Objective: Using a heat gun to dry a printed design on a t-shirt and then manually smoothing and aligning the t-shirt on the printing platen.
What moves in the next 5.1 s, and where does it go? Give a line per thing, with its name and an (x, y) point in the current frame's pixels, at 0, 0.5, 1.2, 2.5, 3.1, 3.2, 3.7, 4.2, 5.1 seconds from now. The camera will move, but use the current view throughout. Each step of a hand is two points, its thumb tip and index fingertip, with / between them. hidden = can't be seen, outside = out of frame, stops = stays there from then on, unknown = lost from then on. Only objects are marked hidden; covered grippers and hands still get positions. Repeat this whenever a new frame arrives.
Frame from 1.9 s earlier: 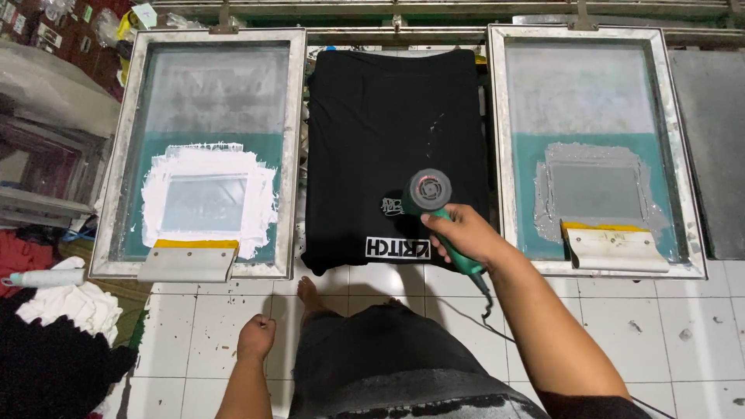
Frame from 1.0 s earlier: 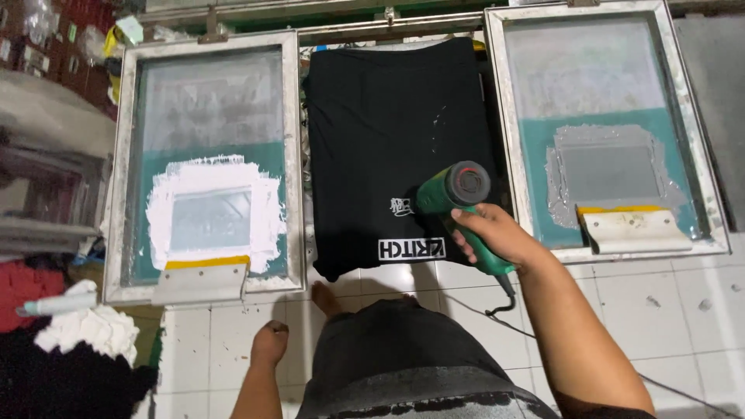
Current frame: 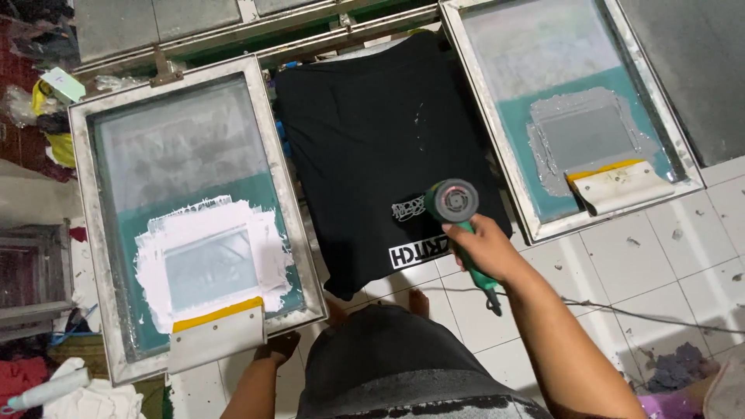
green heat gun: (455, 216) (448, 211) (450, 224) (450, 224) (466, 199) (461, 200) (469, 210) (442, 214) (479, 207)
left hand: (297, 333)/(291, 327) (317, 331)/(314, 335) (297, 326)/(290, 313) (304, 332)/(301, 341) (303, 336)/(302, 342) (303, 335)/(302, 341) (303, 331)/(302, 343) (302, 327)/(301, 322) (303, 336)/(303, 343)
right hand: (446, 228)/(445, 236) (439, 224)/(450, 237) (441, 240)/(455, 256) (441, 237)/(457, 259) (454, 209)/(462, 225) (452, 211)/(463, 230) (460, 222)/(471, 241) (430, 226)/(442, 248) (464, 219)/(473, 245)

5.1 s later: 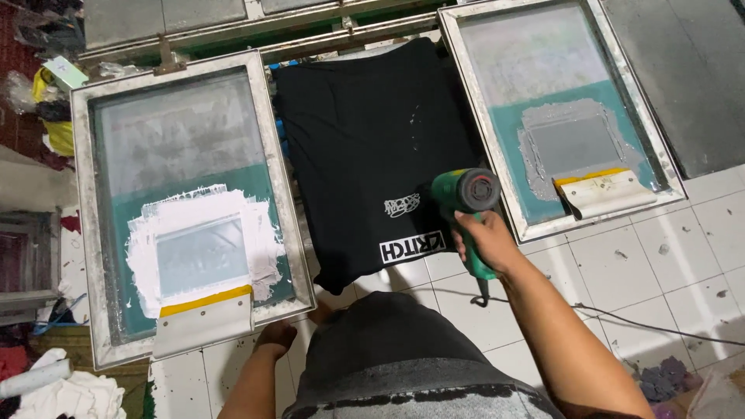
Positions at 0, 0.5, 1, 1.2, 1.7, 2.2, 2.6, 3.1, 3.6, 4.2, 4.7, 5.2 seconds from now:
green heat gun: (469, 203) (448, 217) (450, 221) (459, 210) (440, 217) (453, 219) (452, 221) (451, 219) (463, 220) (434, 229) (463, 224) (458, 221)
left hand: (291, 329)/(292, 337) (300, 316)/(295, 302) (291, 330)/(292, 338) (290, 325)/(292, 333) (298, 324)/(298, 328) (300, 314)/(290, 305) (304, 307)/(299, 303) (304, 308)/(298, 307) (302, 312)/(296, 306) (303, 321)/(301, 326) stops
right hand: (454, 213)/(462, 239) (435, 231)/(447, 257) (434, 241)/(450, 253) (441, 227)/(450, 238) (426, 238)/(442, 252) (439, 239)/(446, 245) (440, 239)/(441, 245) (440, 239)/(441, 250) (451, 240)/(457, 246) (420, 248)/(438, 262) (446, 242)/(455, 251) (440, 241)/(455, 256)

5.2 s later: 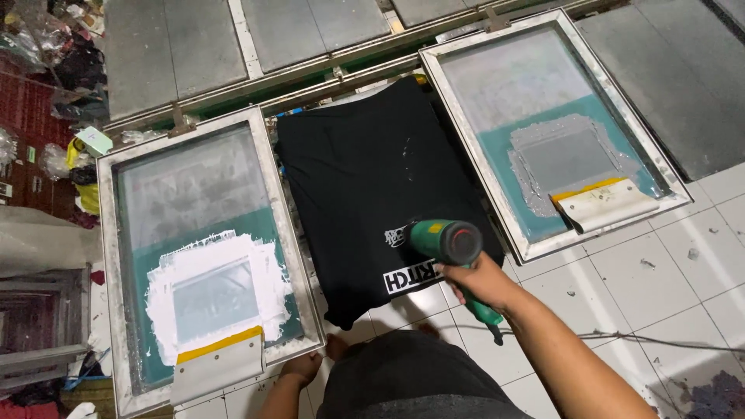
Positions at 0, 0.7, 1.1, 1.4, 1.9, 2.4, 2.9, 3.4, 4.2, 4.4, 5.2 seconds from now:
green heat gun: (449, 248) (438, 249) (431, 252) (443, 242) (440, 254) (451, 247) (452, 255) (455, 252) (441, 257) (455, 250) (445, 260)
left hand: (319, 353)/(319, 363) (315, 351)/(309, 339) (314, 348)/(308, 337) (317, 347)/(311, 336) (318, 345)/(312, 334) (319, 345)/(313, 334) (310, 356)/(304, 352) (310, 356)/(304, 346) (317, 354)/(311, 352) stops
right hand: (434, 269)/(450, 283) (426, 271)/(435, 275) (428, 271)/(431, 279) (436, 266)/(436, 272) (438, 278)/(438, 285) (447, 266)/(445, 277) (443, 278)/(456, 286) (448, 277)/(450, 270) (439, 281)/(445, 284) (448, 274)/(450, 273) (442, 284)/(437, 277)

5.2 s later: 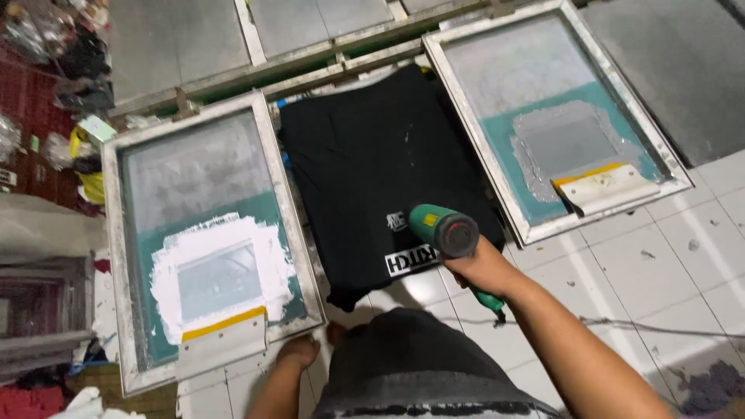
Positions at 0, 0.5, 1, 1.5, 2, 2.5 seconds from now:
green heat gun: (447, 237) (467, 247) (459, 238) (451, 244) (460, 231) (458, 251)
left hand: (319, 338)/(312, 336) (321, 337)/(314, 331) (340, 328)/(336, 327) (333, 325)/(327, 319) (327, 339)/(319, 335) (325, 337)/(315, 333)
right hand: (444, 261)/(439, 255) (459, 270)/(469, 272) (454, 253)/(458, 256) (450, 253)/(450, 257) (458, 258)/(462, 255) (458, 277)/(459, 269)

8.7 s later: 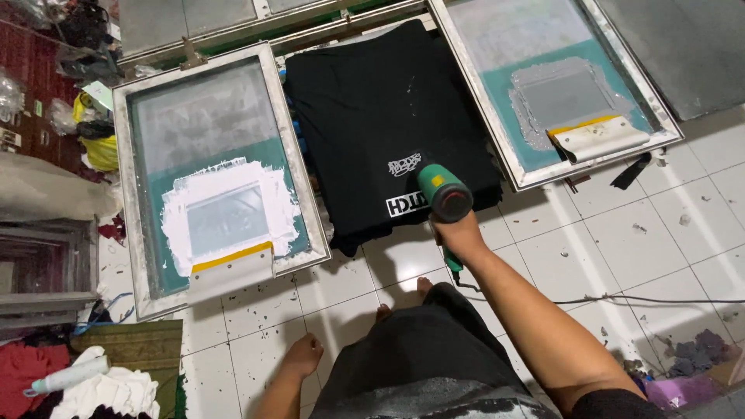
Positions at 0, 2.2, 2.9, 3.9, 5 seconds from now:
green heat gun: (445, 199) (423, 178) (429, 165) (438, 188) outside
left hand: (319, 345)/(319, 350) (311, 342)/(309, 342) (313, 335)/(309, 338) (316, 335)/(309, 336) (414, 266)/(403, 269)
right hand: (423, 226)/(432, 231) (417, 196)/(423, 203) (417, 181)/(424, 190) (423, 201)/(431, 212) outside

